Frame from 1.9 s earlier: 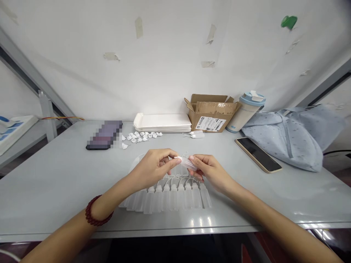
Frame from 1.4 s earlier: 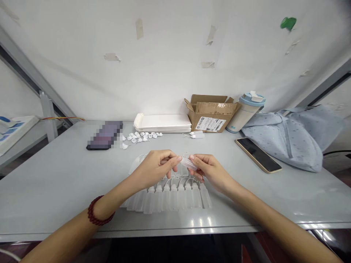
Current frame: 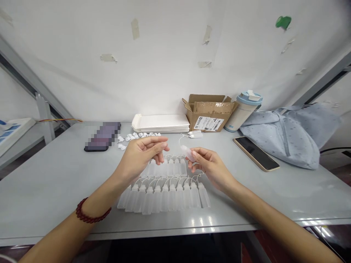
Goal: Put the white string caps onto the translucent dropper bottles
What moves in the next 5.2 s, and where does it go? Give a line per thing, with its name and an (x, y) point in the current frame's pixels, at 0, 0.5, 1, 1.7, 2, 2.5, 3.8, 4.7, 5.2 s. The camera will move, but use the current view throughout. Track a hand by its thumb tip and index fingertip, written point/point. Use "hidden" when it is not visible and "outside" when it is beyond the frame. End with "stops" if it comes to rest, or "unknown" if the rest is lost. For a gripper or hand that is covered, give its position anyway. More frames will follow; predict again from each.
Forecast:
translucent dropper bottle: (188, 153) (187, 156) (189, 163) (189, 165) (191, 164) (188, 162) (189, 161) (187, 165) (195, 146)
white cap: (165, 147) (176, 154) (177, 164) (175, 165) (179, 164) (178, 162) (180, 163) (180, 168) (188, 147)
left hand: (168, 143)/(168, 140) (177, 155)/(177, 155) (181, 164)/(177, 165) (180, 156)/(176, 177) (183, 163)/(177, 173) (180, 166)/(180, 165) (180, 166)/(182, 166) (181, 171)/(167, 181) (157, 145)/(156, 151)
right hand: (191, 152)/(187, 156) (188, 161)/(188, 156) (193, 166)/(191, 166) (191, 168)/(190, 166) (191, 167)/(191, 165) (190, 161)/(190, 163) (192, 158)/(193, 161) (190, 158)/(197, 166) (201, 141)/(203, 146)

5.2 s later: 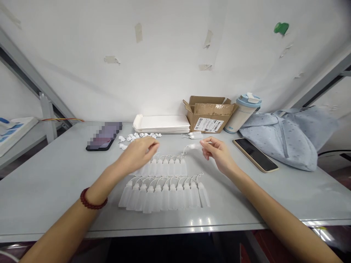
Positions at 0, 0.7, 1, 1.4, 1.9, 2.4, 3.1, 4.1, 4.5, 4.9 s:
translucent dropper bottle: (196, 146) (200, 143) stops
white cap: (189, 148) (194, 141) (194, 144) (194, 139) stops
translucent dropper bottle: (183, 168) (183, 168) (183, 168) (183, 168) (183, 168) (184, 168) (187, 154) (182, 161) (185, 166) (186, 169)
white cap: hidden hidden (145, 143) (146, 143) (148, 141) (159, 145) (165, 145) (178, 155) (180, 161) (179, 164)
left hand: (158, 145)/(158, 151) (145, 143)/(149, 142) (145, 143)/(149, 143) (146, 143)/(150, 144) (149, 142)/(152, 141) (159, 147)/(162, 146) (167, 146)/(167, 144) (180, 155)/(180, 157) (180, 161)/(180, 163) (180, 164)/(180, 164)
right hand: (202, 141)/(204, 146) (203, 144)/(200, 142) (202, 145)/(202, 143) (198, 148)/(196, 145) (201, 147)/(201, 148) (190, 168)/(184, 169) (189, 161)/(183, 161) (184, 173)/(183, 175) (190, 177)/(186, 180) (190, 176)/(190, 178)

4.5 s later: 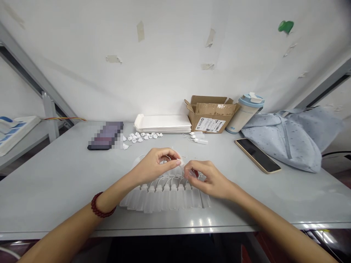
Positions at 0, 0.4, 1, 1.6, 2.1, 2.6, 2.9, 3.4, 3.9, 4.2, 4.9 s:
translucent dropper bottle: (186, 166) (186, 169) (187, 172) (189, 174) (190, 172) (189, 162) (190, 161) (191, 162) (191, 161) (193, 161) (194, 161)
left hand: (181, 161)/(181, 163) (181, 164)/(181, 164) (184, 166)/(184, 172) (185, 168)/(180, 178) (185, 168)/(184, 174) (183, 165)/(176, 174) (182, 166)/(175, 174) (183, 160)/(178, 174) (184, 161)/(176, 179) (186, 170)/(179, 174) (187, 165)/(181, 182)
right hand: (191, 177)/(187, 180) (191, 177)/(191, 179) (190, 175)/(193, 175) (189, 175)/(194, 174) (189, 171)/(194, 171) (188, 164)/(189, 161) (190, 161)/(191, 161) (189, 162)/(190, 161) (190, 163)/(190, 161) (193, 162)/(193, 164) (193, 163)/(192, 161)

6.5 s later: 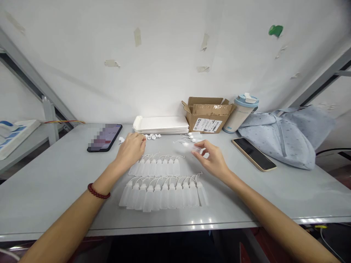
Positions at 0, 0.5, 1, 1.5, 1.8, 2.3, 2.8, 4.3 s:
translucent dropper bottle: (177, 168) (177, 168) (177, 168) (177, 168) (177, 168) (177, 168) (177, 168) (181, 154)
white cap: hidden hidden (142, 142) (142, 143) (142, 143) (144, 144) (145, 146) (172, 158)
left hand: (144, 140)/(145, 142) (139, 143)/(143, 142) (139, 144)/(144, 144) (140, 145)/(144, 145) (140, 145)/(145, 144) (141, 146)/(146, 145) (144, 147)/(147, 146) (174, 159)/(176, 157)
right hand: (193, 151)/(195, 149) (197, 147)/(198, 145) (197, 146)/(197, 143) (198, 146)/(195, 147) (197, 147)/(193, 148) (190, 157)/(180, 158) (187, 169)/(173, 169) (186, 164)/(180, 163)

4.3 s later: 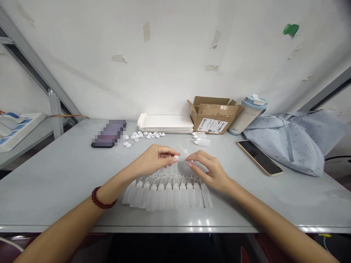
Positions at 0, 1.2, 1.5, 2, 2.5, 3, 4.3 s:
translucent dropper bottle: (185, 154) (188, 165) (188, 165) (188, 168) (189, 165) stops
left hand: (179, 158)/(181, 156) (182, 162)/(183, 161) (182, 159)/(183, 163) (183, 157)/(171, 170) (184, 166)/(181, 163) (185, 161)/(180, 170) (184, 165)/(187, 163)
right hand: (191, 164)/(185, 163) (193, 160)/(191, 166) (192, 160)/(189, 166) (191, 161)/(188, 168) (192, 158)/(191, 165) stops

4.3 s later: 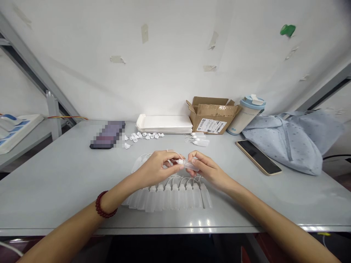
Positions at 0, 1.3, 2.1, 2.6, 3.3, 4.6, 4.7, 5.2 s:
translucent dropper bottle: (190, 166) (189, 161) (190, 160) (192, 162) (193, 162) (191, 164) (191, 165) (200, 145)
white cap: (180, 161) (179, 160) (180, 159) (182, 162) (183, 163) (184, 165) (184, 165) (192, 145)
left hand: (184, 166)/(186, 164) (185, 160)/(178, 168) (183, 157)/(179, 172) (182, 165)/(180, 171) (184, 163)/(177, 177) (185, 164)/(175, 179) (185, 166)/(175, 179) (168, 150)/(166, 157)
right hand: (191, 158)/(191, 164) (187, 164)/(185, 161) (189, 162)/(186, 158) (191, 161)/(189, 165) (193, 163)/(189, 161) (192, 158)/(192, 171) (192, 158)/(194, 172) (202, 144)/(199, 151)

